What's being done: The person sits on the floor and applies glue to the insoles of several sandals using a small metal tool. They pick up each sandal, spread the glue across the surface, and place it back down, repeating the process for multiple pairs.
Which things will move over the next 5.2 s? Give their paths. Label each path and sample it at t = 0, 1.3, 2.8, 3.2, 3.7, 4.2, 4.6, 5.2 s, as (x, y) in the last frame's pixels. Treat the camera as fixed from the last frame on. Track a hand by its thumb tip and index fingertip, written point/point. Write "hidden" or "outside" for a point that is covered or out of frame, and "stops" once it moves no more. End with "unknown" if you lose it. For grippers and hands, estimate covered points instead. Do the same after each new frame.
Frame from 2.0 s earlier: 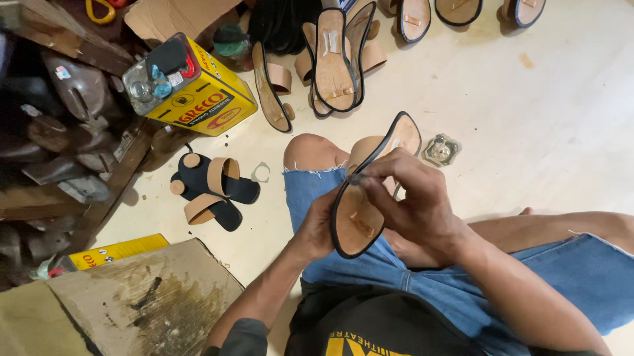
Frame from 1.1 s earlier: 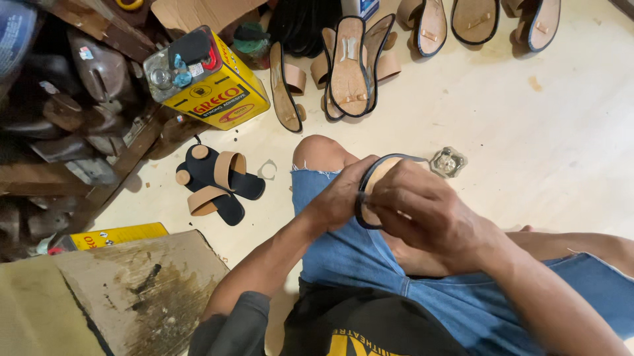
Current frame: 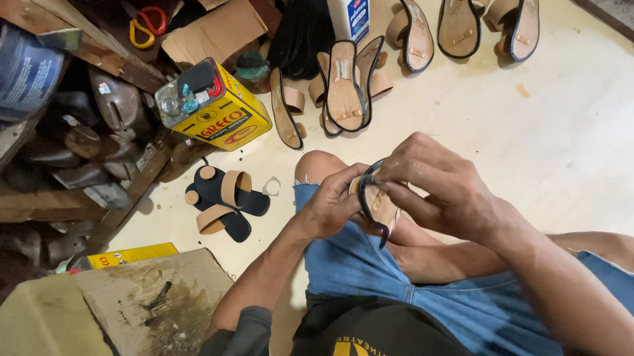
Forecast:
black-edged sandal with tan strap: (381, 206) (384, 210) (392, 230) (395, 208) (388, 197) (366, 184) (302, 157) (252, 130)
small metal glue applicator: (369, 180) (368, 244) (378, 191) (402, 165) (423, 157) (429, 157) (451, 158) (436, 184)
left hand: (376, 193)/(387, 179) (360, 169)/(374, 174) (381, 198)/(400, 177) (381, 200)/(392, 170) (343, 215)/(355, 181) (314, 200)/(318, 156) (246, 166)/(257, 144) (249, 162)/(247, 144)
right hand: (379, 182)/(376, 187) (377, 242)/(373, 249) (391, 182)/(392, 184) (409, 167)/(412, 169) (437, 157)/(436, 162) (439, 157)/(440, 161) (457, 158)/(460, 162) (443, 182)/(445, 190)

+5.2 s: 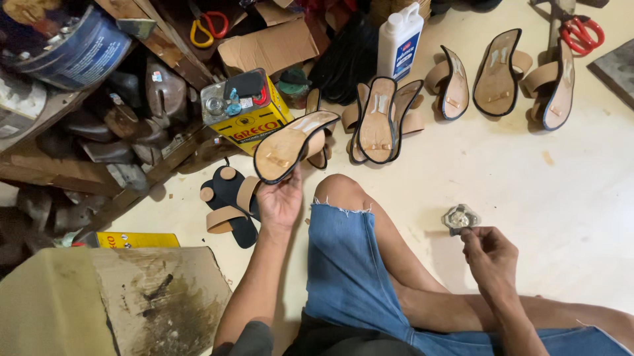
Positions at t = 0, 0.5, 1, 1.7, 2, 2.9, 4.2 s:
black-edged sandal with tan strap: (292, 143) (332, 76) (337, 98) stops
black-edged sandal with tan strap: (242, 192) (242, 192) (242, 192) (242, 203) (331, 224) (353, 220) (421, 259)
small metal glue applicator: (460, 231) (454, 233) (443, 235) (456, 235) (484, 215) (479, 217) (482, 210)
left hand: (281, 173)/(281, 155) (332, 108)/(324, 98) (336, 132)/(328, 122) (231, 213)/(222, 197) (293, 227)/(296, 210) (352, 228)/(356, 213) (395, 250)/(415, 240)
right hand: (466, 230)/(468, 239) (458, 232)/(460, 242) (449, 234)/(449, 242) (462, 231)/(464, 235) (488, 218)/(489, 218) (484, 218)/(485, 220) (494, 211)/(496, 216)

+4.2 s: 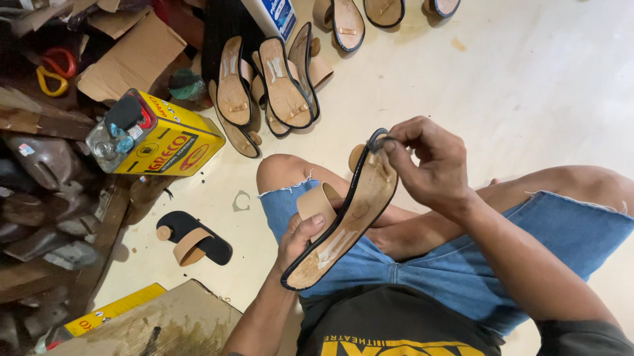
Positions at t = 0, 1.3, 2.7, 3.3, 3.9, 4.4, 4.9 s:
black-edged sandal with tan strap: (344, 216) (364, 167) (351, 180) (351, 187) (360, 185) (364, 204) (364, 224)
small metal glue applicator: (379, 141) (353, 181) (365, 150) (344, 164) (368, 149) (341, 182) (341, 173)
left hand: (323, 216)/(342, 196) (334, 181)/(345, 184) (361, 201)/(358, 204) (352, 204)/(359, 203) (353, 204)/(361, 203) (351, 210)/(361, 198) (337, 210)/(345, 172)
right hand: (390, 137)/(393, 141) (355, 187)/(357, 192) (378, 144)/(379, 148) (352, 163)/(354, 167) (383, 144)/(383, 149) (351, 173)/(354, 176) (352, 166)/(353, 169)

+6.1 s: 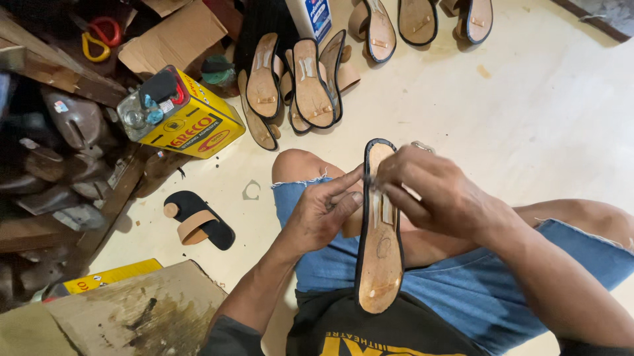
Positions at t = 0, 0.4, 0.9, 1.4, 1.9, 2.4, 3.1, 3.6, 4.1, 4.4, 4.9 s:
black-edged sandal with tan strap: (380, 227) (378, 231) (367, 216) (338, 220) (342, 221) (334, 216) (292, 229) (285, 223) (300, 182) (308, 176) (364, 175)
small metal glue applicator: (371, 181) (370, 180) (349, 232) (335, 189) (336, 182) (347, 188) (316, 202) (321, 183) (421, 152) (424, 150) (362, 173)
left hand: (361, 196)/(371, 162) (360, 194)/(368, 168) (352, 178)/(354, 159) (323, 179)/(323, 163) (325, 185)/(325, 166) (310, 174)/(314, 156) (295, 183)/(302, 176) (256, 245)/(260, 228) (277, 222)/(280, 199) (305, 205)/(307, 184) (354, 188)/(358, 176)
right hand: (379, 185)/(379, 185) (379, 183)/(379, 186) (357, 224)/(356, 225) (339, 192)/(341, 195) (340, 191)/(347, 195) (355, 187)/(357, 189) (322, 196)/(322, 194) (328, 179)/(327, 182) (425, 150)/(426, 149) (429, 154)/(430, 152) (371, 170)/(374, 167)

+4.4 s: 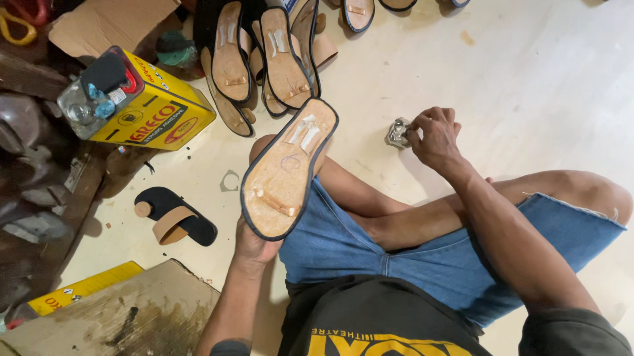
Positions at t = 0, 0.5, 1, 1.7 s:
black-edged sandal with tan strap: (287, 170) (348, 169) (360, 179) (363, 197)
small metal glue applicator: (407, 132) (345, 168) (352, 167) (415, 119)
left hand: (287, 202)/(287, 179) (338, 184)/(342, 170) (357, 198)/(360, 189) (339, 224)/(347, 210)
right hand: (412, 135)/(414, 133) (355, 164)/(359, 160) (360, 165)/(361, 166) (427, 118)/(429, 121)

